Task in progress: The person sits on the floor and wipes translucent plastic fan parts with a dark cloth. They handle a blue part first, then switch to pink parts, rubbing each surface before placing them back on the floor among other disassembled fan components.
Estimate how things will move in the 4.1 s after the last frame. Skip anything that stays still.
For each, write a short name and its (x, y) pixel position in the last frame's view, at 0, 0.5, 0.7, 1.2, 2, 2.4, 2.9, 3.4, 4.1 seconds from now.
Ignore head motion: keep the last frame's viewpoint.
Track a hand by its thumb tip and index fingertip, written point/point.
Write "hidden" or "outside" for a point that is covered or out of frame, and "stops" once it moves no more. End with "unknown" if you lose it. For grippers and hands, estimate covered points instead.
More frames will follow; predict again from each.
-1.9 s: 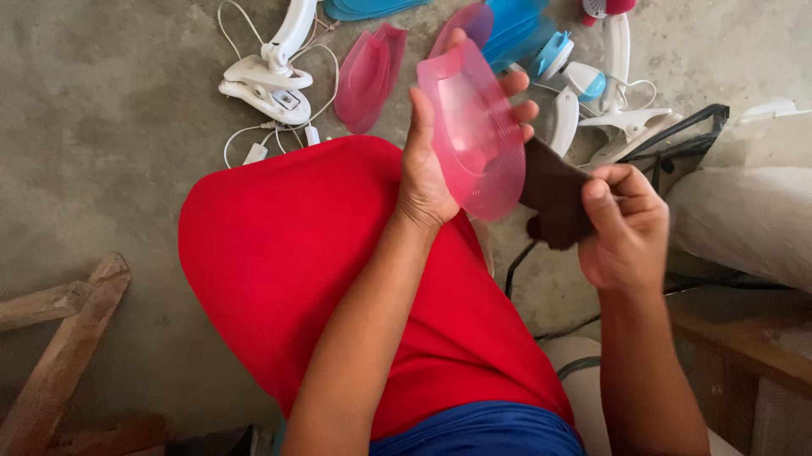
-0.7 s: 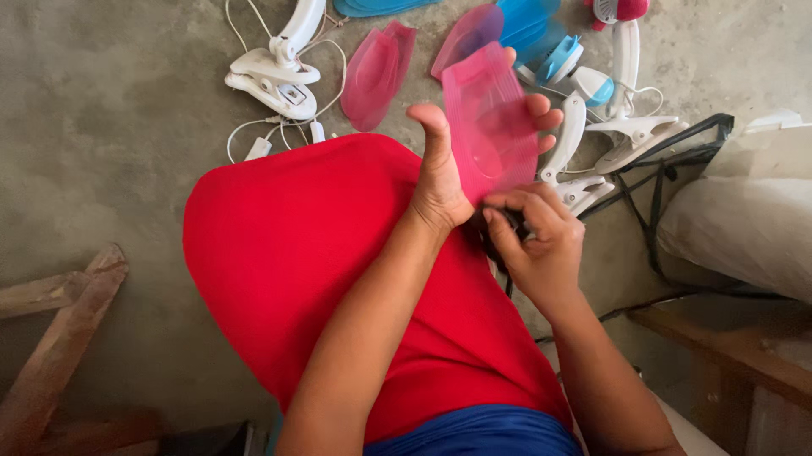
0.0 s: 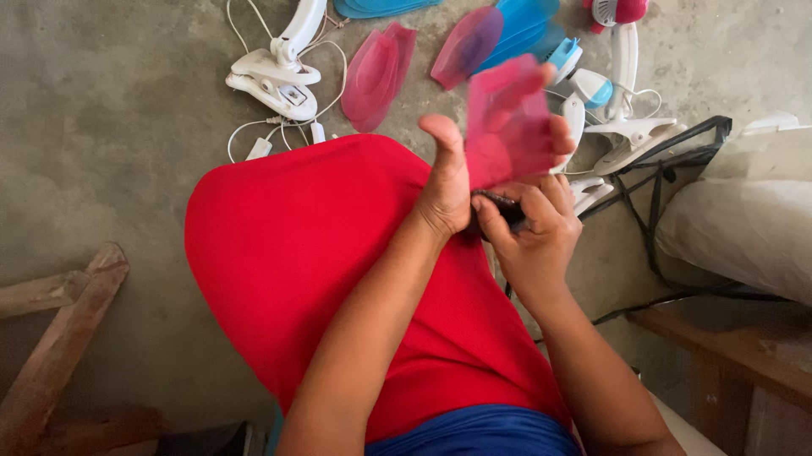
stack of translucent pink fan blades: (509, 123) (487, 124) (483, 127) (504, 126) (502, 120) (483, 124) (503, 124) (503, 128) (485, 128)
left hand: (419, 118)/(537, 91) (396, 108)/(505, 61) (407, 100)/(511, 64) (441, 111)/(543, 89) (433, 108)/(538, 89) (405, 100)/(519, 77) (436, 112)/(544, 98) (430, 101)/(545, 106) (411, 106)/(518, 86)
right hand: (478, 199)/(496, 192) (511, 214)/(522, 206) (513, 231)/(511, 220) (479, 197)/(490, 187) (494, 184)/(501, 175) (507, 220)/(504, 210) (482, 200)/(495, 190) (477, 196)/(490, 188) (503, 210)/(523, 210)

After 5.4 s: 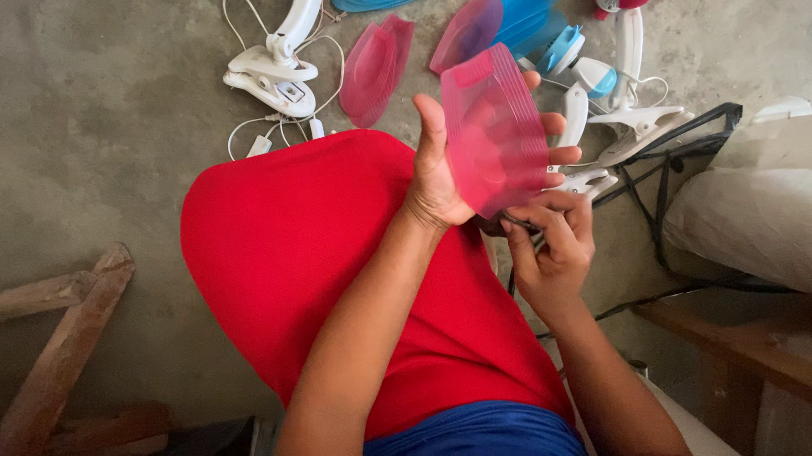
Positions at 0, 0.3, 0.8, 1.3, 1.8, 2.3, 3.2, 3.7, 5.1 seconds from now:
stack of translucent pink fan blades: (495, 129) (498, 111) (500, 102) (486, 103) (494, 118) (502, 109) (503, 106) (511, 111) (520, 115)
dark brown cloth: (501, 224) (492, 220) (488, 210) (487, 217) (518, 207) (496, 226) (498, 223) (496, 220) (498, 215)
left hand: (408, 101)/(527, 84) (432, 115)/(530, 89) (409, 111)/(528, 86) (400, 101)/(512, 64) (416, 96)/(525, 79) (417, 130)/(534, 76) (414, 122)/(536, 80) (435, 115)/(554, 99) (439, 126)/(552, 120)
right hand: (507, 217)/(515, 208) (490, 208)/(498, 199) (474, 199)/(480, 189) (509, 218)/(495, 205) (539, 198)/(551, 194) (491, 212)/(500, 206) (512, 213)/(522, 211) (487, 210)/(504, 203) (482, 202)/(497, 198)

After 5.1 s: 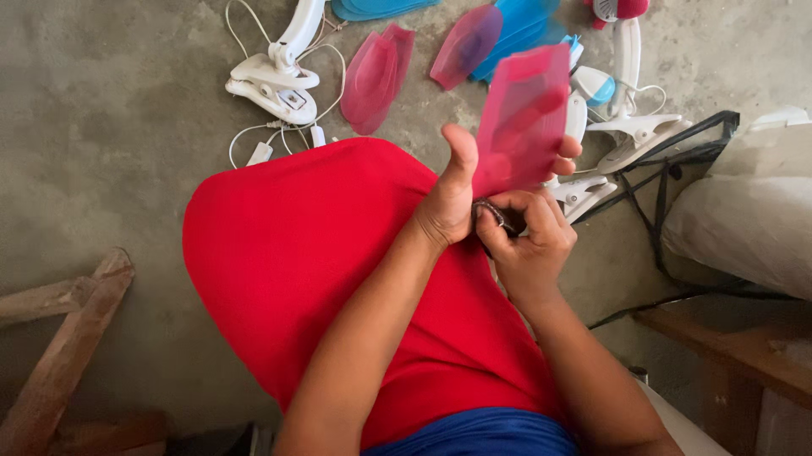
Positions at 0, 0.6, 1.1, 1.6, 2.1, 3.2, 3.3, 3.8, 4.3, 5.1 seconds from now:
stack of translucent pink fan blades: (521, 120) (529, 115) (486, 103) (504, 108) (498, 107) (513, 109) (513, 110) (498, 107) (506, 109) (492, 102)
left hand: (441, 131)/(553, 125) (444, 134)/(555, 131) (415, 116)/(518, 73) (421, 113)/(533, 92) (428, 109)/(528, 92) (431, 122)/(540, 107) (433, 121)/(542, 108) (419, 115)/(529, 92) (431, 113)/(537, 97) (412, 108)/(525, 87)
right hand: (484, 206)/(499, 202) (492, 192)/(505, 193) (538, 219)/(548, 213) (491, 210)/(502, 205) (488, 207)/(500, 203) (489, 206)/(505, 209) (490, 207)/(506, 210) (504, 211)/(519, 207) (496, 213)/(524, 205) (493, 224)/(534, 208)

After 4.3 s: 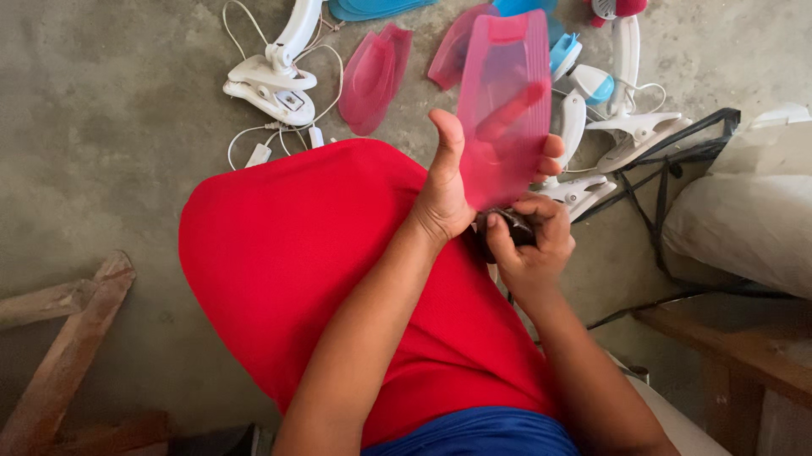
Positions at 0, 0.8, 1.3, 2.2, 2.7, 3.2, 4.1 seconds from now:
stack of translucent pink fan blades: (504, 109) (490, 102) (507, 104) (501, 103) (510, 105) (518, 119) (537, 117)
dark brown cloth: (505, 229) (505, 229) (505, 217) (507, 229) (505, 218) (525, 219) (506, 222)
left hand: (429, 114)/(535, 97) (409, 109)/(523, 87) (423, 114)/(536, 103) (421, 105)/(535, 97) (432, 113)/(537, 103) (442, 110)/(551, 117) (468, 129)/(562, 127)
right hand: (495, 214)/(523, 206) (492, 225)/(533, 209) (492, 204)/(538, 185) (499, 220)/(552, 209) (494, 201)/(544, 186) (547, 207)/(579, 197) (508, 212)/(522, 204)

